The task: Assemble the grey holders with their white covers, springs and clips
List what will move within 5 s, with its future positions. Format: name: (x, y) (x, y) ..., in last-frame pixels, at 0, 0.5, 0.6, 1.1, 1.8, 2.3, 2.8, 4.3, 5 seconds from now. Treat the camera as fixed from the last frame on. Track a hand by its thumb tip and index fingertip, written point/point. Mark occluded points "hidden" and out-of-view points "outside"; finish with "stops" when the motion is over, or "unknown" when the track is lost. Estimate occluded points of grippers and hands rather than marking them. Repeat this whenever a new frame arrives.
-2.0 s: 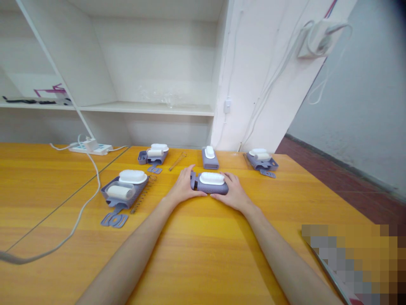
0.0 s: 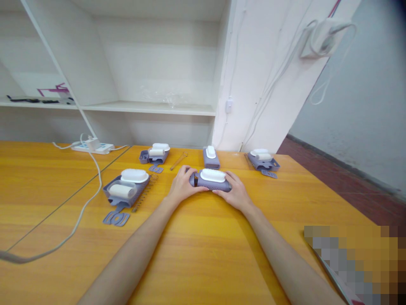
left hand: (207, 190)/(198, 173) (206, 189)/(198, 172) (206, 189)/(199, 172) (204, 190)/(202, 170) (198, 185)/(200, 171) (194, 183)/(197, 172) (195, 183)/(198, 172) (195, 184)/(201, 173) (202, 186)/(200, 176)
right hand: (215, 191)/(220, 175) (215, 190)/(220, 175) (215, 190)/(220, 175) (215, 190)/(221, 174) (219, 184)/(226, 172) (219, 183)/(227, 172) (219, 183)/(226, 171) (217, 185)/(224, 172) (223, 180)/(226, 172)

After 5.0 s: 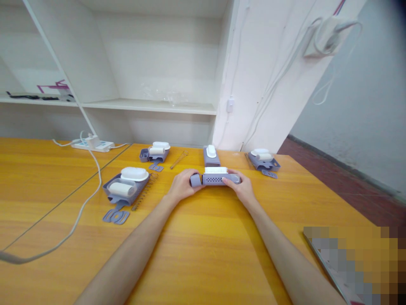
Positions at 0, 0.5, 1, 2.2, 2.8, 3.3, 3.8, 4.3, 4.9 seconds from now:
left hand: (202, 185)/(201, 175) (205, 187)/(204, 178) (208, 188)/(201, 184) (209, 194)/(208, 180) (205, 192)/(207, 184) (210, 192)/(201, 170) (210, 189)/(199, 165) (211, 192)/(204, 167) (207, 188)/(200, 162)
right hand: (224, 179)/(226, 172) (228, 175)/(230, 170) (230, 173)/(231, 168) (233, 172)/(232, 169) (232, 171)/(231, 170) (226, 175)/(229, 175) stops

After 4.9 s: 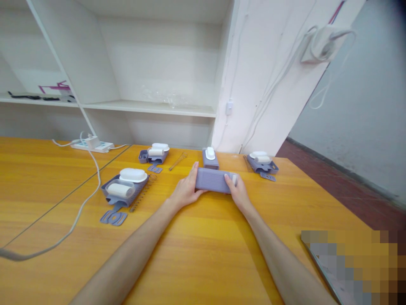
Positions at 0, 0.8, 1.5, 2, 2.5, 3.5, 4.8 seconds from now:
grey holder with white cover: (215, 180) (214, 181) (219, 189) (222, 190) (220, 191) (254, 196) (292, 183)
left hand: (205, 190)/(199, 164) (207, 188)/(202, 170) (212, 198)/(207, 177) (212, 201)/(207, 177) (213, 204)/(209, 180) (226, 212)/(222, 201) (224, 205)/(218, 203)
right hand: (226, 176)/(227, 176) (229, 176)/(225, 176) (230, 175)/(224, 178) (218, 188)/(216, 180) (219, 197)/(218, 178) (246, 196)/(248, 182) (255, 161)/(262, 156)

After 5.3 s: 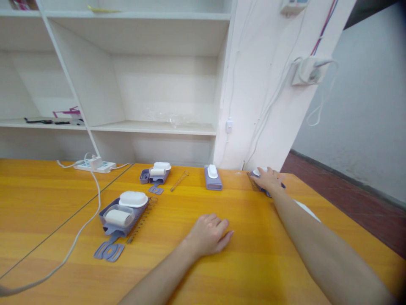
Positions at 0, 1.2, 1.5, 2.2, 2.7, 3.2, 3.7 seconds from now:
white oval cover: (258, 172) (263, 173) (267, 170) (224, 190) (217, 197) stops
left hand: (230, 233)/(223, 229) (230, 233)/(223, 229) (230, 233)/(225, 227) (227, 224)/(224, 222) (225, 222)/(225, 219) (225, 221)/(225, 219) (224, 219)/(223, 215)
right hand: (252, 175)/(258, 169) (261, 176)/(267, 174) (265, 173)/(272, 171) (228, 202)/(225, 190) (223, 211)/(220, 200) (223, 212)/(220, 199) (224, 213)/(221, 204)

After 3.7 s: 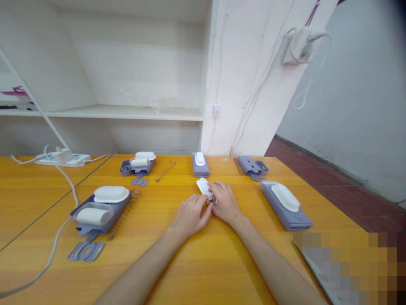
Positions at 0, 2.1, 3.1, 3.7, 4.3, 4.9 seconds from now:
white oval cover: (204, 186) (178, 189) (170, 187) (164, 187) (167, 189) (166, 194)
white roller: hidden (194, 200) (186, 198) (179, 193) (181, 195) (185, 199)
clear plastic cap: (213, 197) (197, 203) (189, 199) (180, 193) (182, 196) (187, 201)
grey slotted holder body: (247, 165) (246, 165) (249, 154) (203, 184) (202, 192) (201, 195)
left hand: (210, 206)/(210, 202) (200, 206)/(197, 194) (190, 202)/(189, 190) (184, 197)/(183, 186) (189, 199)/(186, 187) (194, 209)/(189, 190)
right hand: (210, 199)/(208, 192) (245, 169)/(251, 165) (246, 160)/(252, 155) (208, 196)/(207, 182) (204, 203)/(208, 187) (204, 202)/(208, 187)

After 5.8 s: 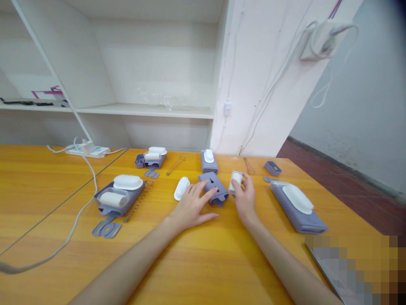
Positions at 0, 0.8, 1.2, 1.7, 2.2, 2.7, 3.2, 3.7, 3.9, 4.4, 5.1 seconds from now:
white roller: (236, 180) (237, 184) (241, 185) (220, 191) (226, 188) (224, 190) (223, 190) (222, 191) (221, 192) (220, 191) (218, 188)
clear plastic cap: (235, 187) (234, 186) (236, 188) (243, 190) stops
grey slotted holder body: (214, 187) (208, 187) (206, 187) (202, 188) (204, 188) (206, 191) (207, 192) (208, 192) (207, 192) (206, 190) (205, 188)
left hand: (215, 216)/(217, 190) (199, 201)/(208, 195) (205, 199)/(202, 193) (190, 195)/(199, 192) (209, 201)/(204, 183) (210, 202)/(203, 183) (210, 204)/(203, 183) (209, 204)/(204, 182) (209, 205)/(204, 183) (207, 202)/(203, 182) (208, 201)/(200, 180)
right hand: (234, 180)/(238, 173) (231, 185)/(237, 177) (242, 182)/(242, 174) (218, 189)/(221, 179) (224, 187)/(225, 181) (227, 184)/(228, 183) (226, 184)/(226, 181) (223, 184)/(221, 182) (221, 184)/(219, 182) (212, 202)/(215, 186) (213, 201)/(218, 179)

